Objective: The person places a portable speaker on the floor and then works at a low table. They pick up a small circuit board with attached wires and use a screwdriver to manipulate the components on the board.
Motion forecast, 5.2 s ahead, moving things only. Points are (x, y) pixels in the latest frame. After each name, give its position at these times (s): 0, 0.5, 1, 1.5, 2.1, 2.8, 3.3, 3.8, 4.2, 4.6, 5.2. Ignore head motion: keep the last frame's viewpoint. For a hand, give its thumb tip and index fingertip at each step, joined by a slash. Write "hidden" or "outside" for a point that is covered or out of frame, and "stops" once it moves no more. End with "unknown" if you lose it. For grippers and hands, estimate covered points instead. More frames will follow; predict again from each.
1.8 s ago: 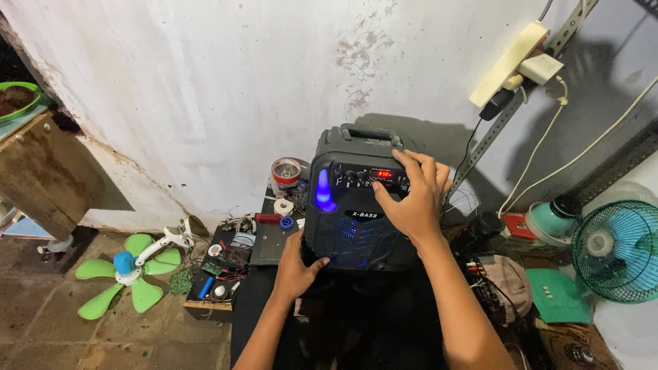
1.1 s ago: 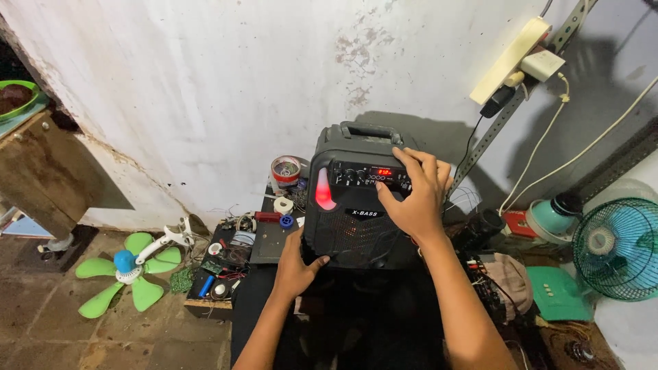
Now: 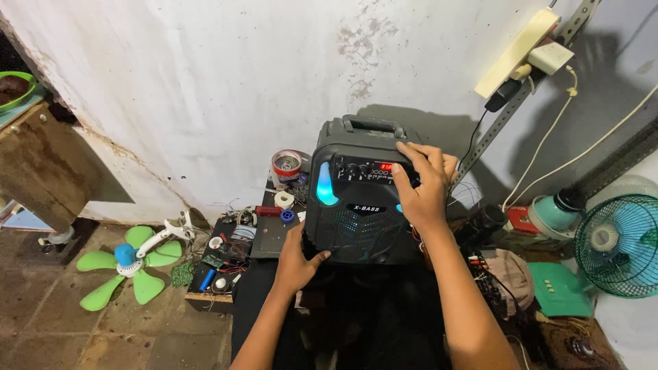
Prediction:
black portable speaker: (365, 191) (365, 192) (370, 187) (367, 189) (333, 178) (317, 178) (353, 168) (282, 172) (166, 223) (132, 311) (168, 344)
left hand: (330, 251)/(309, 217) (329, 251)/(309, 218) (322, 127)/(313, 109) (354, 126)/(355, 133) (317, 111)/(321, 105) (299, 113)/(305, 104) (339, 80)/(319, 73) (233, 89)/(218, 98) (139, 143)/(140, 178) (111, 264)/(95, 254) (156, 319)/(142, 319)
right hand: (397, 164)/(396, 145) (398, 163)/(397, 144) (454, 164)/(422, 151) (405, 227)/(389, 229) (397, 217)/(376, 210) (378, 223)/(366, 217) (335, 241)/(341, 219) (336, 222)/(314, 221) (367, 221)/(348, 226) (383, 228)/(372, 231) (371, 232)/(362, 236)

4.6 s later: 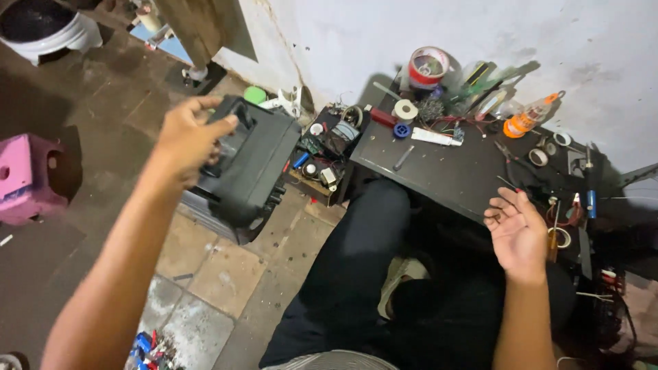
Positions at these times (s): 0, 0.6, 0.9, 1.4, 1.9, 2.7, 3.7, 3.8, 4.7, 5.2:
black portable speaker: (242, 170) (260, 206) (263, 211) (267, 210) (257, 206) (257, 208) (254, 201) stops
left hand: (234, 119)/(222, 103) (257, 182)/(246, 177) (259, 186)/(251, 182) (260, 185)/(252, 185) (239, 177)/(228, 175) (230, 168)/(218, 199) (277, 225)/(273, 223) (277, 225)/(273, 223) (276, 226)/(273, 222) (277, 212)/(257, 188)
right hand: (521, 195)/(501, 192) (501, 193)/(486, 191) (500, 194)/(485, 192) (500, 194)/(486, 192) (494, 197)/(481, 195) (488, 195)/(476, 196) (483, 196)/(475, 198) stops

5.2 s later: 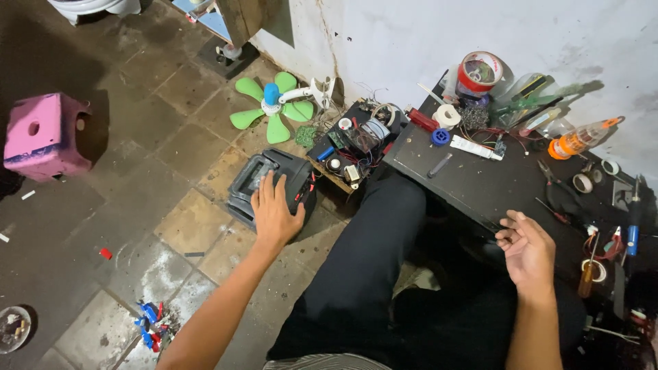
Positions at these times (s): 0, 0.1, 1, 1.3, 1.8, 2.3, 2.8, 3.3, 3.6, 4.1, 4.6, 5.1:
small circuit board with red wires: (611, 247) (611, 247) (611, 247) (611, 247) (611, 247) (612, 242) (603, 214) (546, 166) (525, 170) (513, 178) stops
small black electronic component: hidden hidden hidden hidden hidden hidden hidden hidden hidden hidden (593, 216) (632, 223)
left hand: (300, 203)/(284, 176) (301, 199)/(284, 173) (300, 200)/(283, 172) (299, 200)/(281, 172) (295, 179)/(278, 167) (411, 184)/(411, 157) (541, 172)/(557, 156) (563, 169)/(560, 164) (535, 161)/(530, 162) (522, 177)/(516, 176) (523, 180)/(520, 170) (519, 179)/(519, 165)
right hand: (517, 215)/(508, 214) (518, 218)/(509, 216) (518, 215)/(509, 215) (518, 216)/(510, 216) (513, 218)/(505, 218) (583, 237)/(595, 236) (593, 206)/(617, 212) (540, 175)/(572, 155) (584, 178)/(590, 172) (581, 213)/(587, 203) (582, 215)/(592, 208) (617, 220)/(625, 215)

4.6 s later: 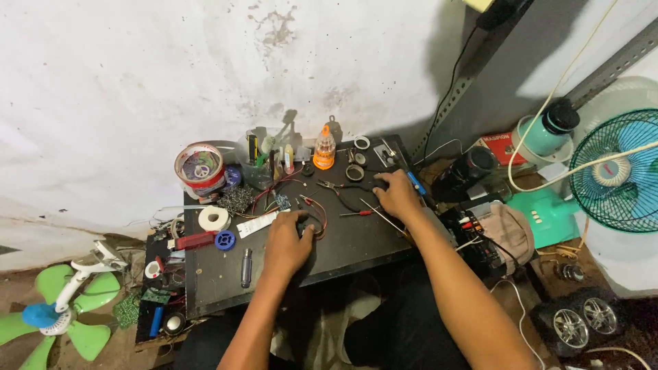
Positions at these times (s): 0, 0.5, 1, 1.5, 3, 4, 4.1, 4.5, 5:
small circuit board with red wires: (307, 221) (304, 219) (322, 217) (328, 206) (347, 204) (336, 210) (336, 212) (338, 210) (337, 206)
small black electronic component: (382, 184) (402, 175) (338, 203) (336, 196) (353, 198) (349, 202) (350, 204) (351, 199) hidden
left hand: (309, 225)/(303, 214) (307, 225)/(299, 211) (339, 227)/(329, 195) (328, 220)/(322, 195) (334, 217)/(341, 196) (341, 222)/(334, 204) (341, 225)/(335, 208) (338, 222)/(337, 197) (339, 223)/(332, 204)
right hand: (376, 191)/(377, 178) (393, 181)/(395, 172) (334, 211)/(328, 195) (340, 206)/(339, 193) (353, 192)/(364, 206) (350, 194)/(341, 198) (351, 199)/(344, 205) (352, 194)/(348, 197) (342, 195)/(343, 206)

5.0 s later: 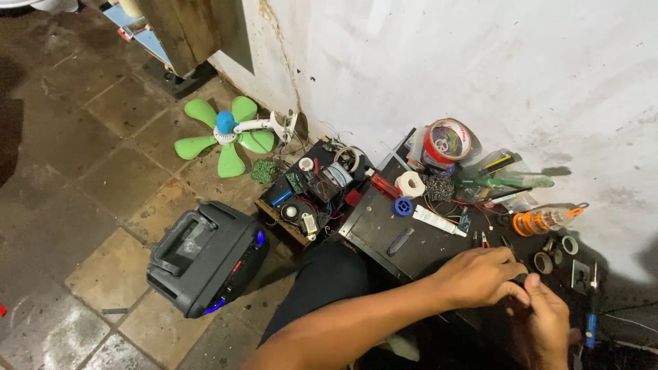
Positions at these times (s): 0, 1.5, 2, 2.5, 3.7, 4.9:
small circuit board with red wires: (517, 279) (463, 261) stops
left hand: (527, 301)/(523, 275) (334, 154)/(331, 151) (328, 161)/(330, 151) (235, 256)/(238, 241) (241, 269)/(226, 230) (241, 269)/(227, 232)
right hand: (530, 275)/(518, 282) (521, 263)/(486, 272) (523, 267)/(491, 274) (520, 270)/(501, 278) (506, 275)/(492, 283) (503, 279)/(490, 289)

